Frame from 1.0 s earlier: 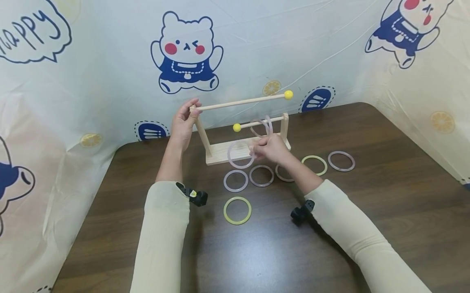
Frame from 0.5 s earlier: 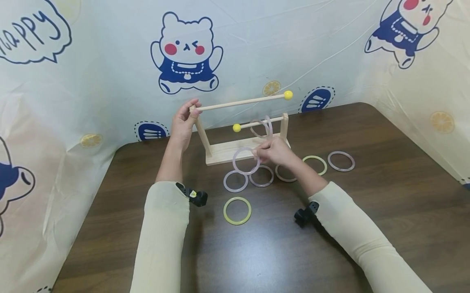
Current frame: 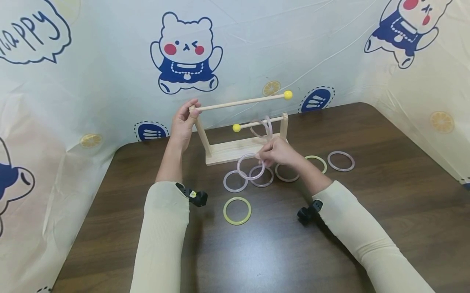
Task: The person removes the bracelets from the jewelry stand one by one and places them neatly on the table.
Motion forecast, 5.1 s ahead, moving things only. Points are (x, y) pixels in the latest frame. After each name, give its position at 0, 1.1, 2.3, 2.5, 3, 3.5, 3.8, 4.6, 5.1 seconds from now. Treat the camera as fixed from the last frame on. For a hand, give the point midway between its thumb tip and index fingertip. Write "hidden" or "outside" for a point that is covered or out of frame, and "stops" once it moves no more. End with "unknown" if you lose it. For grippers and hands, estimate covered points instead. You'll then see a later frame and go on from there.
light purple bracelet: (251, 167) (264, 187) (271, 205) (271, 205) (270, 206) stops
right hand: (252, 157) (259, 177) (266, 192) stops

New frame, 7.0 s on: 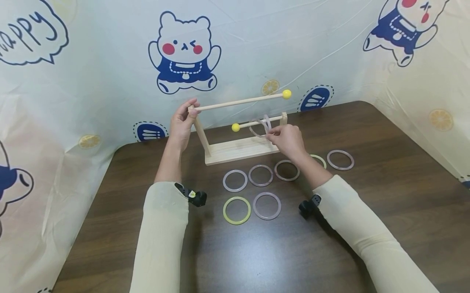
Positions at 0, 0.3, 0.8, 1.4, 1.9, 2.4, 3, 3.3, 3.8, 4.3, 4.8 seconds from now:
translucent mauve bracelet: (258, 129) (258, 129) (259, 129) (258, 130) (257, 130) (255, 129) (253, 129) (251, 128) (249, 129) (247, 129) (244, 130)
right hand: (260, 134) (262, 133) (259, 133) (258, 133) (257, 133) (255, 132) (252, 131) (250, 131) (248, 132) (246, 132) (243, 134)

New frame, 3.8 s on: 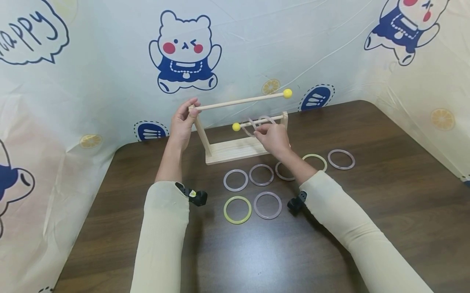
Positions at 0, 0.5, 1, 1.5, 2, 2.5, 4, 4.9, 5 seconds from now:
translucent mauve bracelet: (250, 129) (247, 128) (245, 129) (241, 129) (240, 131) (244, 133) (252, 144) (257, 151) (257, 153)
right hand: (248, 131) (246, 132) (244, 133) (241, 134) (241, 135) (245, 135) (254, 140) (261, 147) (261, 150)

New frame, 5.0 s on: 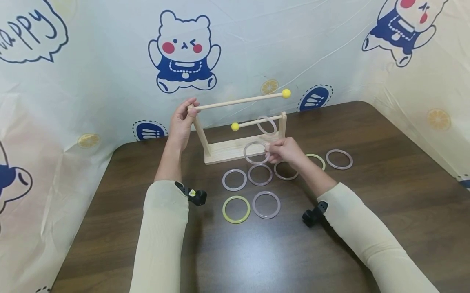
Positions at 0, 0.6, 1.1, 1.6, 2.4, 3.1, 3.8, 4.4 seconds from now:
translucent mauve bracelet: (256, 153) (263, 165) (273, 173) (285, 185) (297, 195) stops
right hand: (260, 149) (266, 159) (273, 164) (282, 175) (294, 183) (297, 184) (294, 184) (274, 139)

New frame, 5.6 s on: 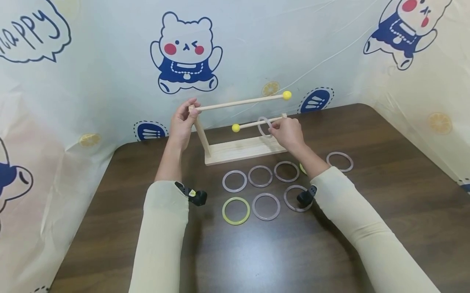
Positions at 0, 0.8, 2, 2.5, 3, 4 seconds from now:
pale lavender bracelet: (264, 127) (259, 128) (247, 126) (243, 128) stops
right hand: (263, 128) (258, 129) (247, 127) (242, 127) (239, 129) (246, 128)

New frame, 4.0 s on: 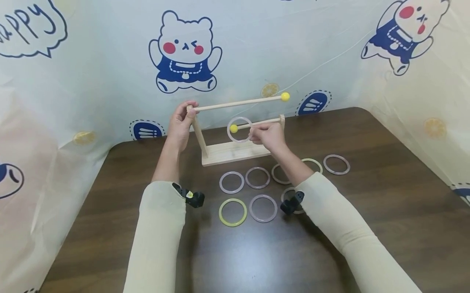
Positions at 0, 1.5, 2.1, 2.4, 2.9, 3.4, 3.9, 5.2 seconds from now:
pale lavender bracelet: (239, 129) (264, 141) (271, 148) (276, 156) (286, 164) (298, 176) (308, 182) (324, 193)
right hand: (245, 129) (268, 139) (277, 146) (280, 152) (289, 158) (300, 169) (307, 173) (321, 185)

